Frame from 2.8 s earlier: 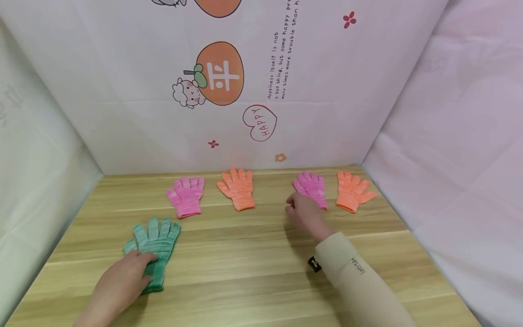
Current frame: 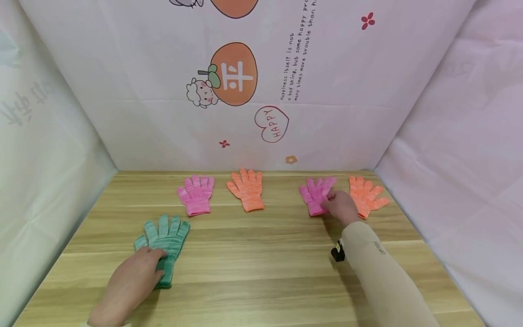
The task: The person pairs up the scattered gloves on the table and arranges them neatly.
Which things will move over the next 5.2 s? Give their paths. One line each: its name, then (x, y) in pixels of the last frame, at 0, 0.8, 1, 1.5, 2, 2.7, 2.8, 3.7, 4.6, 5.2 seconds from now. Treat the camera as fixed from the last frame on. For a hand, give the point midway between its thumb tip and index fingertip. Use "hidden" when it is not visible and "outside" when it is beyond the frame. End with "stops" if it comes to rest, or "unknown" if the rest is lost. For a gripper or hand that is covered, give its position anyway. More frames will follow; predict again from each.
pink knit glove: (316, 196) (305, 199) (302, 205) (295, 221) (292, 240) (292, 254) stops
right hand: (331, 206) (319, 204) (316, 211) (312, 229) (308, 247) (309, 257) (309, 257) (314, 264) (312, 263) (301, 262)

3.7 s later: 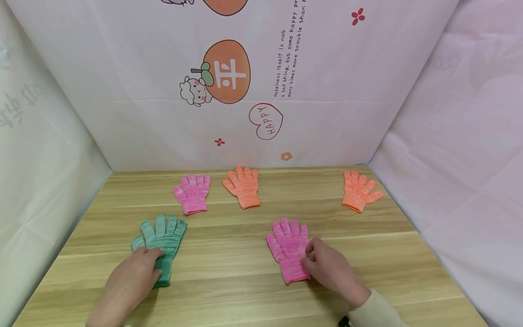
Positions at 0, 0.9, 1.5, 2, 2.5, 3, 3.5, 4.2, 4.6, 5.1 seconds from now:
left hand: (168, 264) (168, 264) (168, 264) (171, 244) (178, 213) (184, 200) (189, 202) (192, 205) (193, 203) (192, 201)
right hand: (310, 258) (308, 257) (298, 256) stops

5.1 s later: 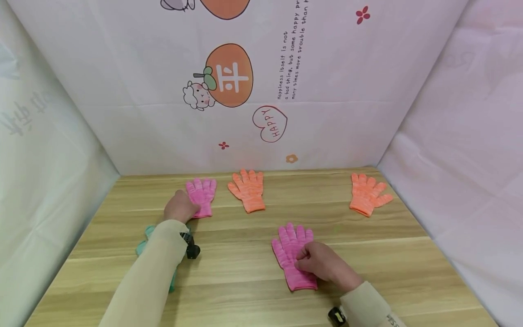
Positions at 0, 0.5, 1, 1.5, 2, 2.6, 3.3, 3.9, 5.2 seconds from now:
pink knit glove: (202, 197) (202, 198) (202, 199) (216, 202) (229, 230) (234, 246) (240, 257) (241, 256) (245, 254)
left hand: (197, 205) (197, 197) (200, 192) (213, 198) (226, 226) (232, 247) (236, 262) (239, 270) (247, 271)

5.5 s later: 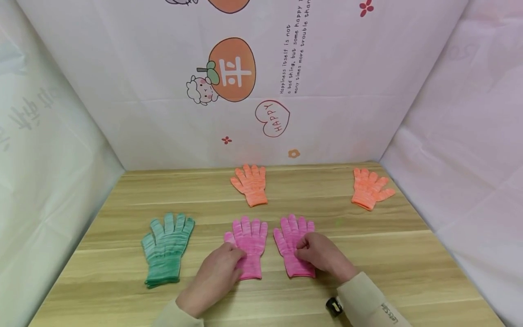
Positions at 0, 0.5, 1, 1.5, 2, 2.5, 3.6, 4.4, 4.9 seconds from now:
right hand: (303, 253) (304, 257) (304, 258) (304, 257) (304, 258) (305, 258) (315, 248) stops

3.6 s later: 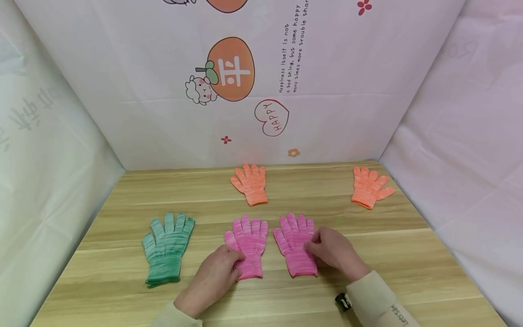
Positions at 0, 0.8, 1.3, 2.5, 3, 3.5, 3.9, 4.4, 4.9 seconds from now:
pink knit glove: (296, 245) (296, 245) (296, 246) (298, 246) (298, 245) (295, 243) (291, 241) (278, 239) (258, 240)
left hand: (248, 265) (248, 265) (248, 265) (248, 265) (248, 265) (248, 265) (248, 264) (250, 260) (248, 251)
right hand: (315, 247) (315, 252) (315, 250) (318, 247) (315, 243) (310, 242) (305, 242) (291, 240) (272, 241)

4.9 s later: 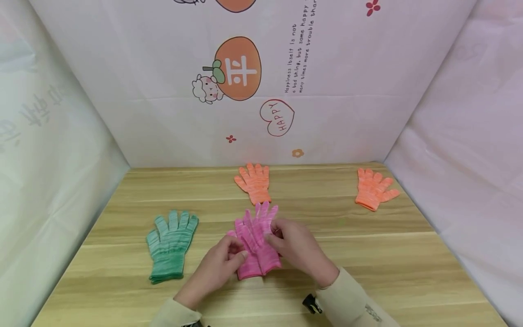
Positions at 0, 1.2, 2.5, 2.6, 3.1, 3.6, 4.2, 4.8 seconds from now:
pink knit glove: (261, 239) (247, 241) (249, 244) (249, 244) (250, 244) (250, 247) (249, 250) (248, 251)
left hand: (251, 251) (238, 243) (250, 274) (249, 274) (258, 273) (260, 275) (259, 278) (259, 281)
right hand: (276, 240) (264, 241) (267, 248) (267, 248) (267, 250) (268, 254) (268, 251) (267, 243)

